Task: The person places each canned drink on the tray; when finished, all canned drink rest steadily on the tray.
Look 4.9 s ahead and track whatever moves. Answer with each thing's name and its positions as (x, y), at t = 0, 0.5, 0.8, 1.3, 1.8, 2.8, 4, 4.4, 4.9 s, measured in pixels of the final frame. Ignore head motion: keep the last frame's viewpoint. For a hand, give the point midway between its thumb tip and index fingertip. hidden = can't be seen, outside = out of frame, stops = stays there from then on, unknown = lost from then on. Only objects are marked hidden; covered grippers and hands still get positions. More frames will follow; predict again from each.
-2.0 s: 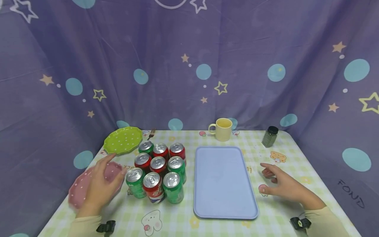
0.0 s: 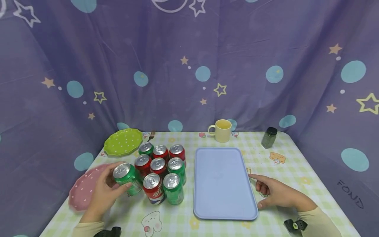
green soda can: (128, 179) (137, 174) (174, 177) (222, 176) (234, 167) (234, 153) stops
left hand: (123, 173) (129, 169) (169, 171) (219, 170) (232, 160) (231, 146) (231, 147) (233, 145) (180, 160)

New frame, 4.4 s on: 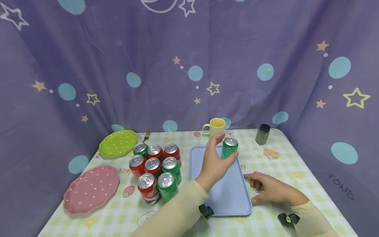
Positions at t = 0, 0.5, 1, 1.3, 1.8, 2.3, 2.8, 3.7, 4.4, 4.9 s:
red cola can: (149, 189) (149, 189) (149, 189) (149, 189) (148, 189) (148, 188) (148, 188) (139, 181) (201, 178) (219, 167)
left hand: (226, 143) (173, 159) (126, 167) (130, 176) (143, 183) (145, 185) (145, 185) (134, 176) (196, 173) (216, 161)

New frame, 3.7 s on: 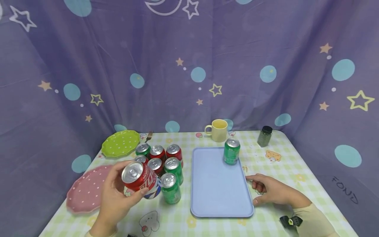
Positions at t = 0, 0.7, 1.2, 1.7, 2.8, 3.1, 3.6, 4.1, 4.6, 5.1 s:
red cola can: (142, 180) (202, 178) (221, 168) (218, 158) (217, 149) stops
left hand: (137, 175) (198, 173) (218, 162) (216, 152) (213, 144) (213, 144) (217, 139) (200, 153) (170, 177) (168, 183)

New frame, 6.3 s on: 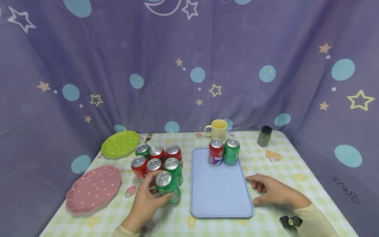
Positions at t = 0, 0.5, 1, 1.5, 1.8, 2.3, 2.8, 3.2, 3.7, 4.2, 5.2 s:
green soda can: (168, 187) (176, 178) (196, 161) (203, 156) (203, 152) stops
left hand: (165, 183) (170, 173) (190, 156) (199, 150) (199, 148) (198, 146) (198, 145) (198, 146) (193, 142) (141, 150) (136, 161)

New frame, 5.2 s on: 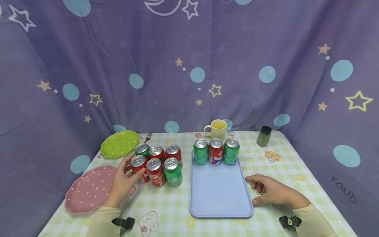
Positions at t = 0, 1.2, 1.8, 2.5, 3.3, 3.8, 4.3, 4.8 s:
red cola can: (140, 169) (140, 169) (134, 165) (131, 158) (213, 165) (228, 164) (234, 164) (234, 164)
left hand: (135, 161) (137, 164) (129, 161) (124, 154) (211, 161) (226, 160) (230, 159) (231, 159)

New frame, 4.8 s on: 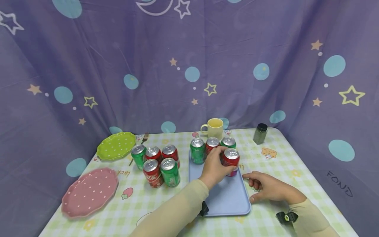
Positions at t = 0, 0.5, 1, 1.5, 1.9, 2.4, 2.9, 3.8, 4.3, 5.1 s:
red cola can: (153, 173) (153, 173) (153, 173) (153, 173) (153, 173) (152, 174) (153, 174) (152, 174) (145, 167) (174, 163)
left hand: (227, 158) (226, 156) (205, 155) (159, 159) (142, 163) (147, 167) (149, 169) (148, 170) (140, 164) (171, 160)

